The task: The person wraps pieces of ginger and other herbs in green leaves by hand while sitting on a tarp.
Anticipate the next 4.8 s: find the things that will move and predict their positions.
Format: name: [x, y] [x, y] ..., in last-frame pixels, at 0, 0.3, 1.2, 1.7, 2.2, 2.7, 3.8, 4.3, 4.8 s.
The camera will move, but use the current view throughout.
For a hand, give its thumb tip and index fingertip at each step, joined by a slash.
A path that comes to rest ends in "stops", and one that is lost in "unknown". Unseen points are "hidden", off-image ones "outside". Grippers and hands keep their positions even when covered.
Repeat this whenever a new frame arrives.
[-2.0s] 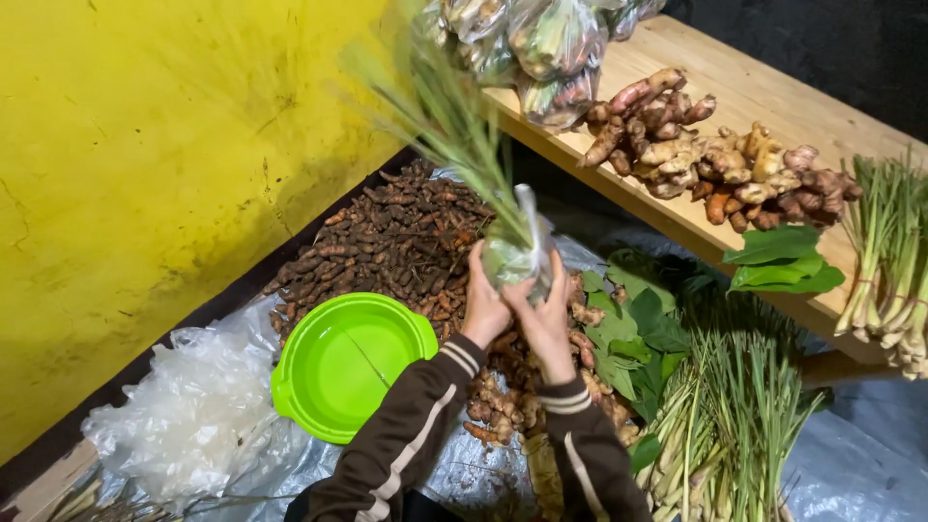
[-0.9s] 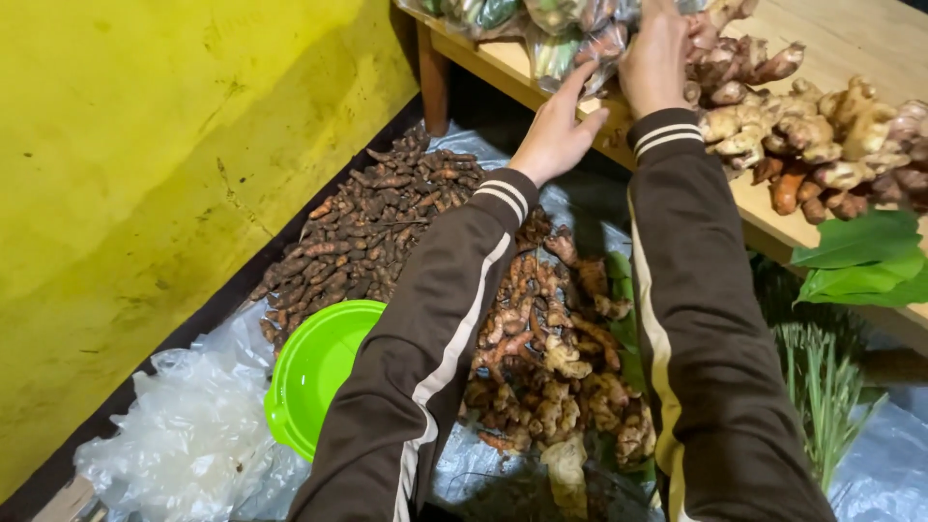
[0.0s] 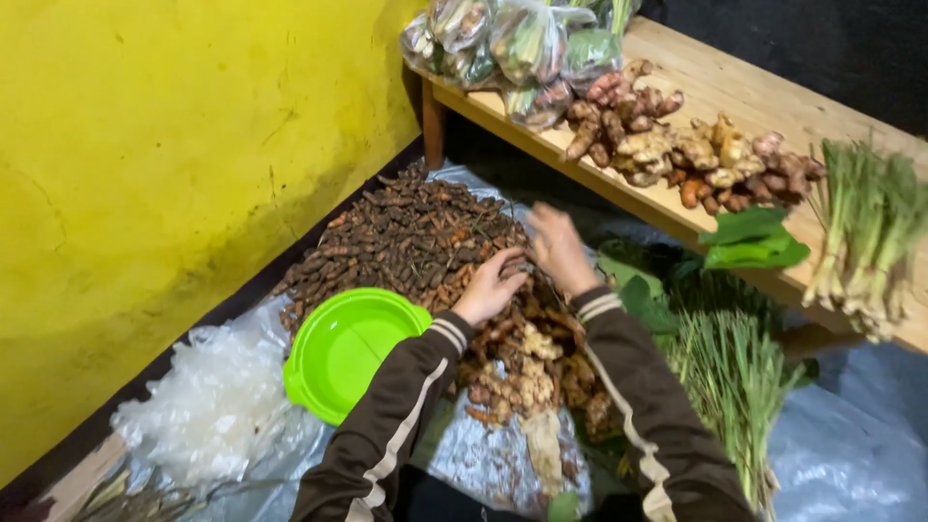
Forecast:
beige cloth: [544, 447] [544, 447] [544, 447] [544, 447] [544, 447] [544, 447] [538, 459] [599, 467] [601, 455]
left hand: [526, 273]/[523, 247] [490, 387]/[486, 365] outside/[468, 506] [501, 507]/[497, 482] [491, 494]/[488, 472] [513, 511]/[503, 482] [494, 493]/[484, 474] outside [594, 436]/[591, 426]
right hand: [539, 237]/[526, 217] [535, 400]/[523, 386] [562, 513]/[557, 500] outside [547, 491]/[564, 473] [571, 495]/[585, 483] [555, 485]/[559, 480] [645, 483]/[636, 468] [635, 472]/[631, 456]

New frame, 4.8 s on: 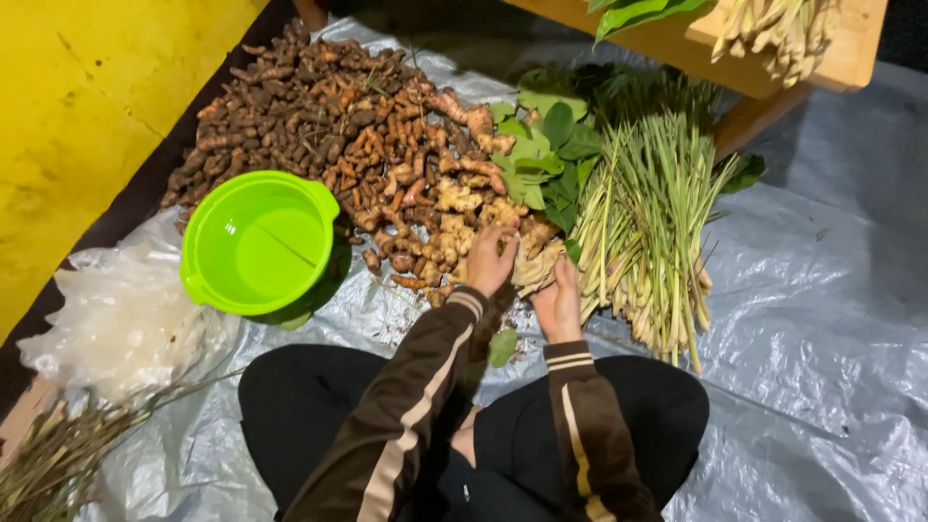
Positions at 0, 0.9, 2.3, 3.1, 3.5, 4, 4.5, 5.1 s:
beige cloth: [536, 265] [544, 263] [565, 249] [569, 284] [497, 315] [475, 320] [465, 322] [474, 335]
bunch of green leaves: hidden hidden [567, 176] [513, 279] [464, 302] [481, 313] [474, 305] [471, 314]
left hand: [517, 239]/[515, 232] [532, 199]/[544, 173] [547, 184]/[545, 176] [486, 295]/[485, 281] [444, 312]/[442, 318] [466, 328]/[464, 311] [456, 323]/[464, 309] [473, 335]/[475, 317]
right hand: [562, 265]/[560, 254] [542, 264]/[569, 244] [570, 245]/[604, 232] [595, 270]/[600, 261] [503, 293]/[502, 290] [472, 326]/[477, 312] [465, 327]/[462, 315] [474, 318]/[473, 309]

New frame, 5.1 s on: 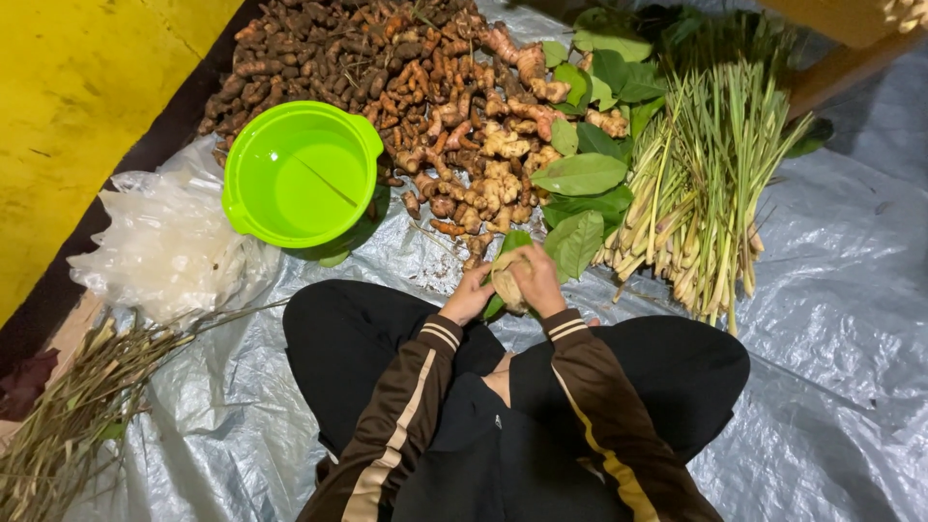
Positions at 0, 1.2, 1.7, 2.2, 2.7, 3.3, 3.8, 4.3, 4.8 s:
beige cloth: [509, 280] [587, 224] [617, 237] [527, 242] [497, 272] [509, 254] [535, 228] [545, 206] [521, 266]
bunch of green leaves: [508, 258] [500, 254] [490, 244] [497, 256] [490, 240] [498, 263] [503, 257] [487, 248] [487, 216]
oval leaf with pale underside: [580, 174] [580, 174] [580, 174] [580, 174] [580, 174] [580, 174] [580, 174] [566, 179] [487, 212]
left hand: [508, 279]/[512, 262] [496, 273]/[482, 241] [487, 258]/[490, 243] [479, 253]/[495, 245] [493, 262]/[491, 239] [500, 273]/[501, 253] [502, 273]/[501, 251] [489, 261]/[484, 241] [511, 238]/[492, 216]
right hand: [510, 262]/[509, 254] [560, 229]/[600, 224] [606, 223]/[635, 213] [515, 251]/[527, 236] [485, 276]/[487, 262] [497, 262]/[506, 255] [534, 224]/[552, 203] [544, 213]/[549, 184] [532, 248]/[534, 224]

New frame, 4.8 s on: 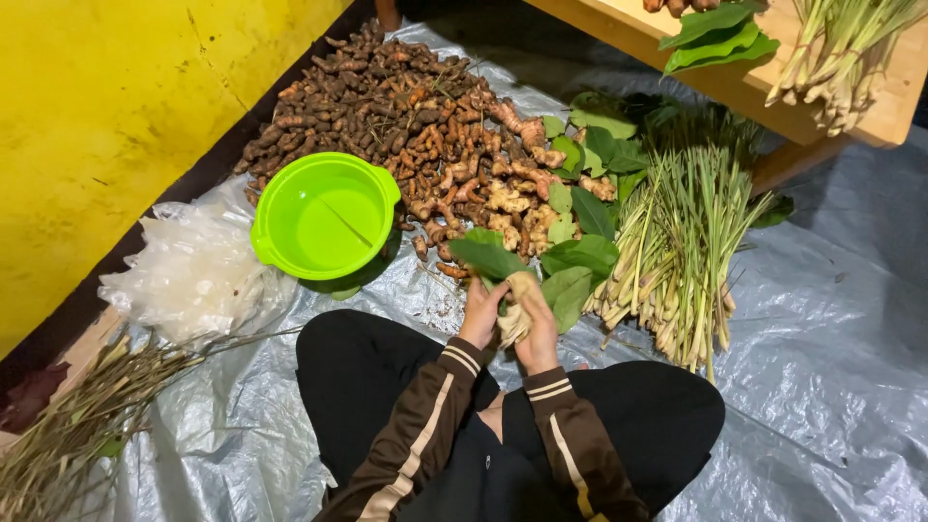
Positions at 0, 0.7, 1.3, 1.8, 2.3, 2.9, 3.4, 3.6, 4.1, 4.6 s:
beige cloth: [516, 307] [499, 286] [477, 275] [495, 300] [568, 275] [525, 292] [481, 310] [481, 307] [515, 308] [550, 280]
bunch of green leaves: [489, 261] [481, 250] [469, 243] [472, 246] [489, 255] [489, 254] [476, 261] [486, 264] [486, 300] [504, 277]
oval leaf with pale underside: [489, 258] [481, 245] [469, 241] [472, 245] [491, 252] [490, 252] hidden hidden hidden hidden
left hand: [508, 282]/[493, 262] [485, 286]/[477, 251] [475, 266]/[472, 243] [486, 272]/[470, 248] [490, 274]/[493, 266] [487, 272]/[487, 258] [472, 288]/[478, 275] [476, 300]/[485, 288] [484, 320]/[495, 300] [488, 301]/[499, 283]
right hand: [527, 292]/[530, 271] [495, 296]/[494, 267] [477, 288]/[465, 265] [490, 289]/[498, 279] [576, 258]/[590, 241] [533, 274]/[531, 271] [477, 315]/[476, 294] [481, 300]/[479, 283] [500, 290]/[511, 272] [549, 254]/[570, 246]

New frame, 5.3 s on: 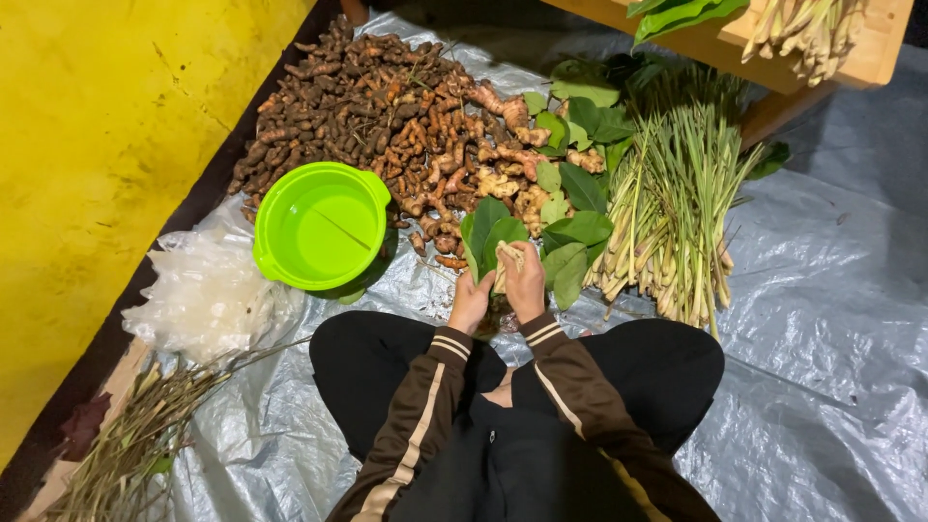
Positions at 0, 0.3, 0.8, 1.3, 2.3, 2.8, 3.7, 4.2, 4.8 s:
beige cloth: [506, 264] [546, 244] [510, 251] [484, 278] [525, 248] [510, 263] [572, 236] [535, 255] [509, 253]
bunch of green leaves: [490, 238] [479, 247] [472, 243] [465, 236] [486, 245] [479, 242] [462, 244] stops
glossy green leaf: [580, 228] [580, 228] [580, 228] [580, 228] [580, 228] [580, 228] [558, 219] [479, 260] hidden
left hand: [494, 267]/[499, 260] [478, 271]/[482, 259] [474, 265]/[474, 252] [472, 261]/[476, 250] [500, 277]/[497, 265] [495, 273]/[492, 263] [481, 271]/[477, 260] [478, 267]/[481, 257] [487, 270]/[483, 254]
right hand: [501, 251]/[509, 243] [539, 237]/[551, 231] [495, 255]/[498, 242] [477, 276]/[481, 267] [524, 235]/[531, 232] [499, 254]/[505, 249] [587, 221]/[588, 218] [531, 231]/[522, 226] [501, 238]/[501, 222]

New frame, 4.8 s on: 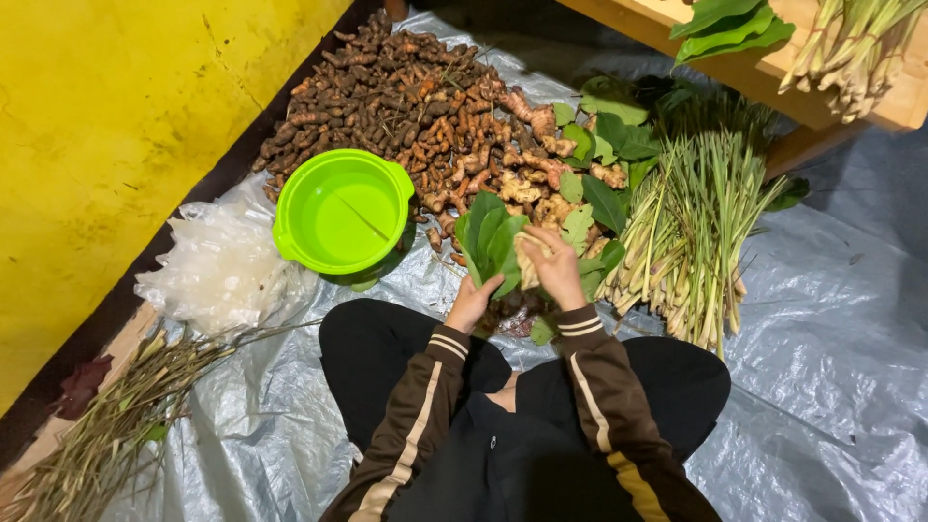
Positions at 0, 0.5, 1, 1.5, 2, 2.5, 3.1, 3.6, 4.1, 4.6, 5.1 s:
beige cloth: [529, 258] [500, 267] [514, 263] [537, 251] [525, 257] [577, 254] [576, 241] [496, 302] [497, 273] [525, 259] [519, 258]
bunch of green leaves: [489, 242] [486, 237] [495, 251] [492, 246] [494, 245] [489, 253] [480, 242] [476, 222] [487, 230] [491, 246] [480, 237]
dark green leaf: [605, 203] [605, 203] [605, 203] [605, 203] [605, 203] [605, 203] [598, 182] [496, 219] hidden hidden hidden
left hand: [505, 273]/[502, 257] [502, 279]/[503, 258] [506, 290]/[507, 270] [500, 280]/[500, 264] [508, 280]/[510, 264] [495, 280]/[494, 267] [492, 269]/[488, 255] [489, 248]/[484, 230] [495, 273]/[491, 255] [504, 281]/[504, 267] [488, 269]/[487, 255]
right hand: [523, 242]/[524, 227] [500, 255]/[502, 253] [506, 250]/[510, 244] [537, 239]/[541, 235] [521, 251]/[529, 244] [583, 232]/[606, 225] [577, 238]/[596, 213] [488, 292]/[480, 260] [490, 277]/[493, 262] [524, 233]/[530, 229] [531, 240]/[531, 233]

